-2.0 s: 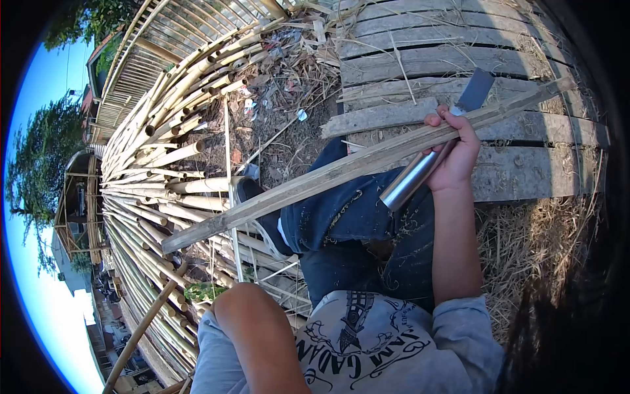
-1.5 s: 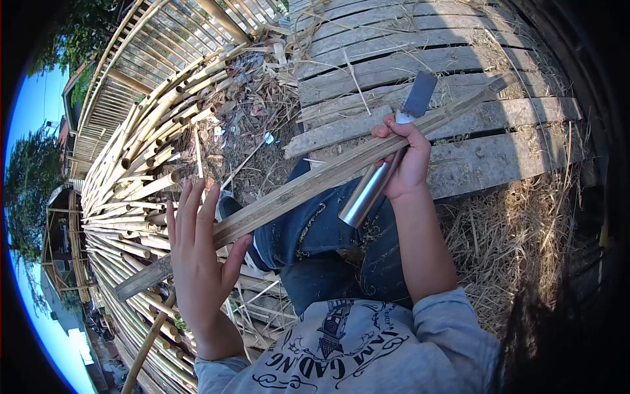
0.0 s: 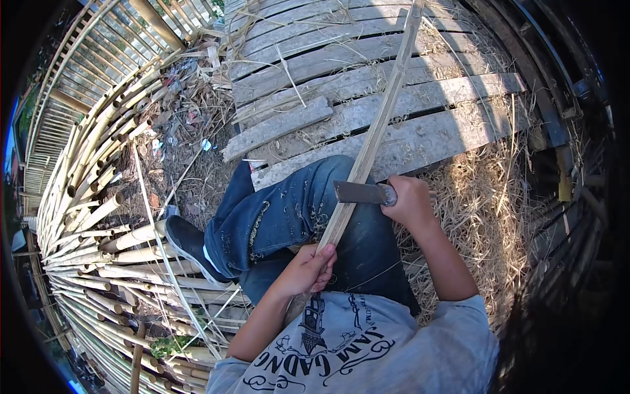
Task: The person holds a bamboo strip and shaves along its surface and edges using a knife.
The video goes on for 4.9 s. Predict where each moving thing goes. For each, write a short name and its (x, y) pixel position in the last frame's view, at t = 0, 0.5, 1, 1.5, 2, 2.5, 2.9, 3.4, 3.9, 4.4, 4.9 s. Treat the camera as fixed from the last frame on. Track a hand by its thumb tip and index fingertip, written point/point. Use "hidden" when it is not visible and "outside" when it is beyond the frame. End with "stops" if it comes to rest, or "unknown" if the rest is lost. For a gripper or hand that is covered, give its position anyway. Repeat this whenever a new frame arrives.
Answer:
long flat bamboo strip: (364, 163) (366, 158) (369, 145) (371, 150) (387, 159) (380, 161) (383, 153) (376, 149) (380, 154) (381, 163) (381, 152)
broad knife with metal handle: (380, 194) (391, 172) (376, 187) (433, 118) (430, 174) (385, 191) (397, 177) (389, 166) (374, 195) (452, 126) (383, 180)
left hand: (331, 243)/(328, 265) (326, 248)/(323, 268) (317, 255)/(313, 274) (317, 266)/(313, 283) (321, 267)/(318, 279) (324, 255)/(320, 252) (322, 262)/(317, 263) (322, 263)/(320, 267) (323, 259)/(321, 274) (320, 273)/(316, 284) (326, 259)/(323, 276)
right hand: (383, 199)/(390, 190) (387, 179)/(395, 176) (380, 188)/(387, 184) (426, 127)/(434, 133) (413, 178)/(416, 191) (388, 195)/(396, 188) (398, 186)/(407, 181) (393, 168)/(402, 163) (379, 198)/(389, 193) (449, 136)/(455, 142) (388, 183)/(397, 174)

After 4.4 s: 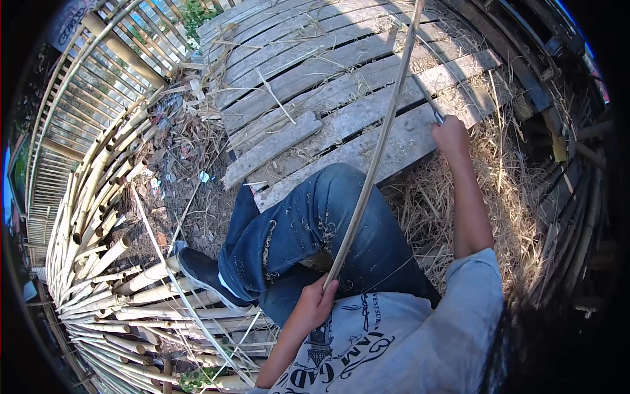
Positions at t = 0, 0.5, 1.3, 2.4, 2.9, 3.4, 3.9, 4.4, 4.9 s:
long flat bamboo strip: (376, 164) (374, 153) (374, 158) (361, 136) (394, 155) (380, 159) (383, 168) (376, 167) (375, 172)
broad knife with metal handle: (437, 114) (381, 180) (385, 179) (391, 149) (426, 197) (379, 186) (449, 158) (426, 119) (405, 142)
left hand: (337, 279)/(335, 291) (341, 265)/(340, 282) (338, 272)/(340, 284) (335, 266)/(335, 281) (337, 270)/(337, 288) (344, 272)/(344, 286) (335, 291)/(336, 306) (336, 282)/(334, 294) (336, 283)/(335, 289)
right hand: (436, 125)/(443, 129) (386, 181)/(393, 171) (386, 170)/(393, 165) (395, 155)/(402, 147) (420, 200)/(425, 204) (386, 187)/(392, 178) (442, 160)/(446, 164) (427, 128)/(433, 130) (404, 154)/(410, 148)

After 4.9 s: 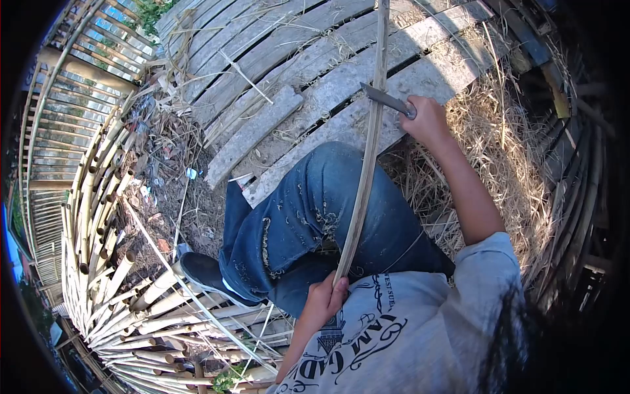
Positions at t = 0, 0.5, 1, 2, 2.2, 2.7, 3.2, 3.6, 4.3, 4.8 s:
long flat bamboo strip: (372, 146) (376, 135) (364, 154) (350, 186) (347, 199) (349, 212) (353, 208) (355, 192) (356, 189) (360, 190)
broad knife with metal handle: (402, 107) (427, 93) (410, 106) (373, 151) (371, 150) (372, 148) (373, 140) (375, 141) (375, 137) (382, 140)
left hand: (345, 278)/(345, 282) (337, 288)/(338, 298) outside unknown
right hand: (402, 121)/(408, 114) (411, 95)/(419, 107) (373, 121)/(384, 127) (348, 179)/(361, 176) (350, 173)/(365, 171) (351, 171)/(367, 172) (355, 162)/(366, 162) (356, 165)/(365, 159) (358, 163)/(368, 162) (366, 153)/(374, 162)

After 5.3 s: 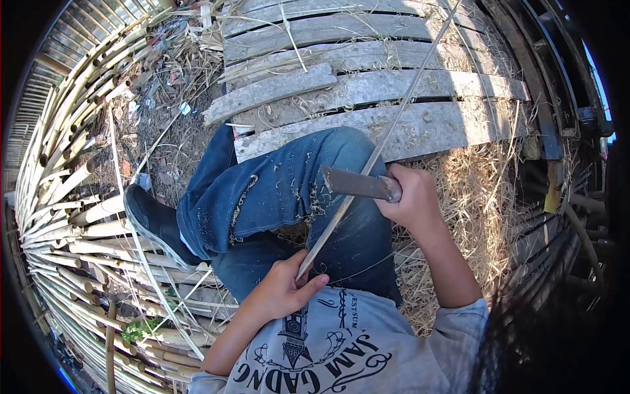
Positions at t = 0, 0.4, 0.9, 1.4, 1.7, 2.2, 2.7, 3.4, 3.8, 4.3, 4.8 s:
long flat bamboo strip: (379, 150) (383, 136) (384, 139) (387, 129) (384, 127) (385, 112) (384, 108) (391, 133) (381, 148) (387, 160) (388, 158)
broad knife with metal handle: (380, 188) (383, 181) (387, 190) (390, 175) (412, 139) (389, 147) (428, 83) (467, 86) (393, 170) (442, 149) (452, 139)
left hand: (329, 280)/(317, 271) (317, 269)/(309, 273) (319, 269)/(317, 270) (320, 270)/(316, 270) (316, 271)/(313, 273) (315, 271)/(311, 281) (312, 281)/(307, 286) (271, 296)/(264, 296) (274, 289)/(273, 287) stops
right hand: (371, 193)/(390, 184) (383, 185)/(396, 177) (396, 190)/(406, 183) (401, 174)/(410, 173) (412, 152)/(420, 148) (404, 146)/(412, 141) (427, 101)/(434, 104) (456, 93)/(454, 100) (399, 172)/(408, 173) (425, 157)/(428, 157) (430, 154)/(435, 159)

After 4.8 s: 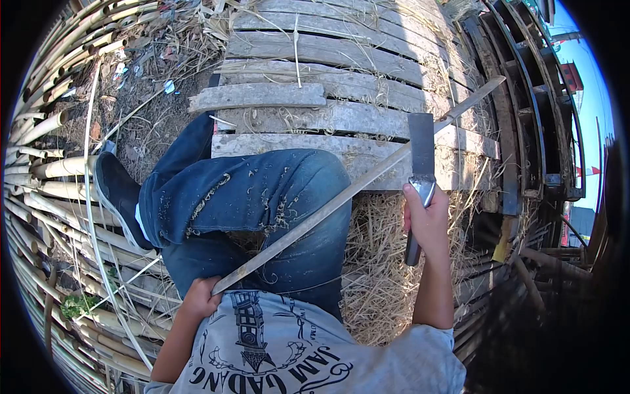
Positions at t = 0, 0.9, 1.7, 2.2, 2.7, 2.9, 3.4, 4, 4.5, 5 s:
long flat bamboo strip: (354, 187) (354, 189) (352, 190) (352, 194) (347, 192) (350, 187) (359, 177) (356, 172) (351, 188) (340, 202)
broad knife with metal handle: (421, 183) (405, 195) (384, 208) (389, 208) (335, 243) (371, 227) (365, 224) (366, 217) (384, 209) (364, 228)
left hand: (220, 292)/(220, 290) (218, 292)/(220, 291) (218, 292)/(220, 289) (219, 292)/(220, 289) (223, 289)/(225, 287) (238, 277)/(237, 279) (248, 269)/(247, 267) (253, 274)/(252, 272) (251, 276)/(249, 272) (245, 273)/(242, 267)
right hand: (398, 192)/(402, 198) (397, 197)/(399, 206) (373, 213)/(376, 210) (357, 222)/(362, 218) (325, 251)/(339, 245) (344, 237)/(353, 237) (357, 231)/(367, 226) (361, 231)/(367, 221) (369, 223)/(375, 211) (349, 238)/(355, 236)

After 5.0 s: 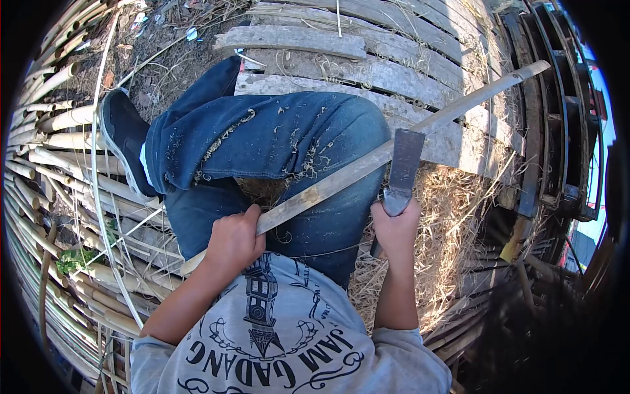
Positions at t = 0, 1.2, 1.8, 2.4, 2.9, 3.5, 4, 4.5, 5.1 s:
long flat bamboo strip: (374, 160) (368, 167) (365, 167) (355, 173) (359, 169) (314, 198) (329, 190) (323, 193) (357, 166)
broad knife with metal handle: (398, 192) (421, 180) (417, 177) (384, 194) (398, 185) (397, 184) (399, 186) (399, 187) (415, 174)
left hand: (257, 228)/(254, 220) (253, 236)/(254, 225) (253, 236)/(254, 225) (252, 236)/(253, 226) (256, 235)/(253, 227) (193, 276)/(182, 249) (183, 278)/(176, 272) (185, 276)/(184, 269) (206, 265)/(205, 264)
right hand: (380, 201)/(386, 199) (398, 194)/(405, 196) (391, 192)/(395, 196) (373, 203)/(376, 198) (378, 195)/(384, 201) (376, 194)/(381, 195) (377, 196)/(382, 197) (378, 196)/(383, 199) (389, 189)/(395, 182)

